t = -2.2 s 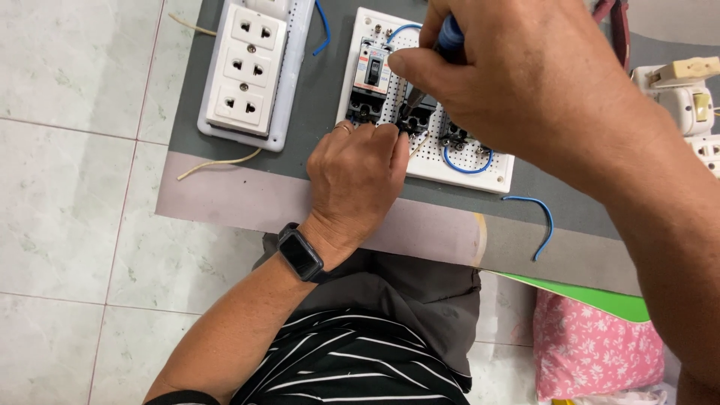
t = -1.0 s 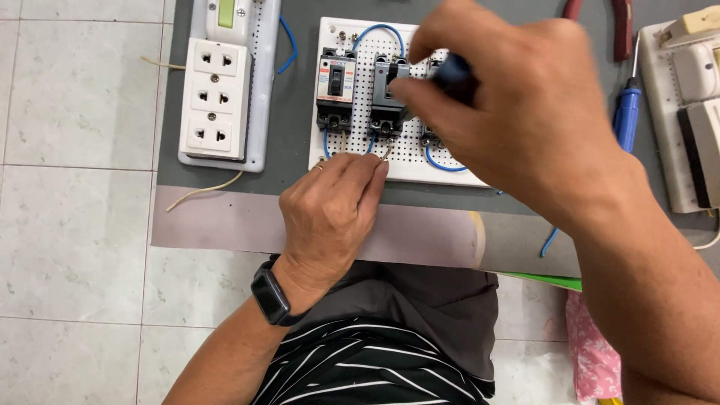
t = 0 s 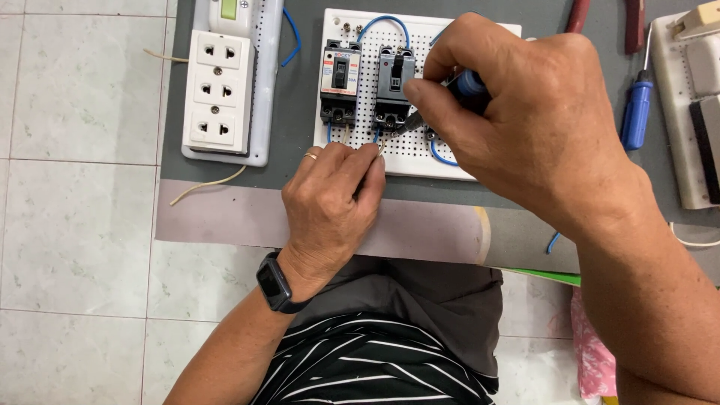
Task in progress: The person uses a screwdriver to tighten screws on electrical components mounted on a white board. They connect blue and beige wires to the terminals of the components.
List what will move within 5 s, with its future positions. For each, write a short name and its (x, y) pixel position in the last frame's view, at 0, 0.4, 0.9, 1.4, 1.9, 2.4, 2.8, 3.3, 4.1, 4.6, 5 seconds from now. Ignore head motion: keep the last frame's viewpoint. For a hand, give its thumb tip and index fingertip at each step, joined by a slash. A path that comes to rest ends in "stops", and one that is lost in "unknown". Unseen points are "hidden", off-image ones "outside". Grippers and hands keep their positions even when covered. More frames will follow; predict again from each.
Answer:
black screwdriver with blue cap: (450, 94) (428, 107) (407, 91) (421, 94) (439, 71) (456, 99) (507, 123) (508, 122) (500, 115) (478, 125) (483, 124)
short beige wire: (380, 149) (383, 150) (378, 153) (370, 152) (375, 170) (375, 170) (375, 170) (402, 150) (413, 136) (405, 136) (404, 136)
left hand: (369, 153)/(376, 151) (374, 157)/(373, 161) (372, 159)/(370, 167) (363, 155)/(366, 168) (547, 303)/(527, 298) outside (395, 181)/(385, 169) (369, 157)/(371, 193) (382, 134)/(382, 183) (384, 137)/(382, 181) (391, 139)/(385, 175)
right hand: (421, 76)/(443, 82) (437, 105)/(402, 81) (420, 100)/(380, 59) (390, 83)/(389, 63) (388, 67)/(416, 59) (447, 93)/(447, 87) (509, 101)/(525, 112) (518, 100)/(532, 108) (522, 97)/(534, 89) (474, 118)/(490, 109) (494, 101)/(515, 116)

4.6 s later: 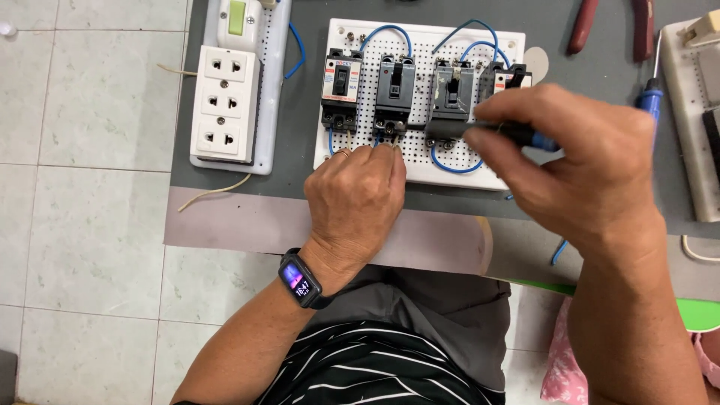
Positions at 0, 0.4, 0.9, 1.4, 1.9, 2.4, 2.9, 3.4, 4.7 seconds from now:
black screwdriver with blue cap: (472, 132) (479, 131) (456, 139) (441, 139) (464, 125) (475, 119) (468, 119) (473, 120) (479, 123)
short beige wire: (396, 142) (395, 142) (389, 156) (346, 153) (340, 156) (338, 155) (335, 154) (333, 155) (328, 158)
left hand: (383, 144)/(381, 187) (390, 146)/(383, 181) (386, 168)/(380, 158) (387, 155)/(385, 164) (384, 154)/(382, 182) (384, 154)/(384, 172) (383, 153)/(382, 174) (382, 154)/(382, 180) (375, 154)/(376, 192)
right hand: (468, 124)/(484, 115) (490, 108)/(511, 122) (458, 120)/(488, 135) (426, 124)/(449, 138) (472, 103)/(502, 128) (487, 90)/(519, 116) (471, 113)/(481, 116) (474, 110)/(496, 110) (475, 108)/(492, 121)

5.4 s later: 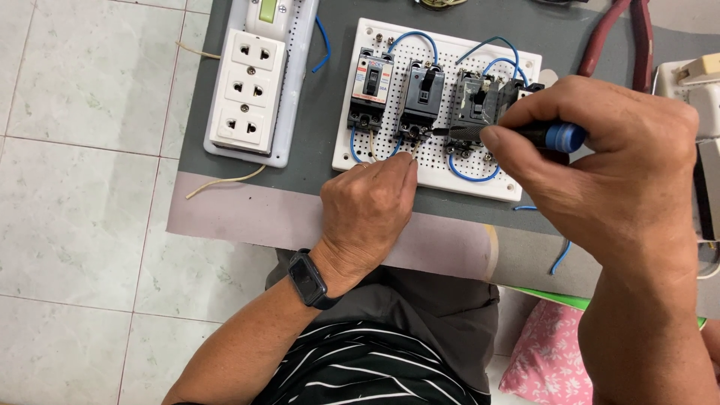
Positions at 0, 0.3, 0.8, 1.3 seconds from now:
black screwdriver with blue cap: (501, 134) (507, 133) (500, 132) (464, 100)
left hand: (398, 156)/(396, 195) (399, 156)/(395, 194) (403, 157)/(398, 191) (407, 158)/(403, 173)
right hand: (497, 119)/(510, 135) (508, 112)/(526, 125) (498, 110)/(512, 128) (478, 92)/(463, 82)

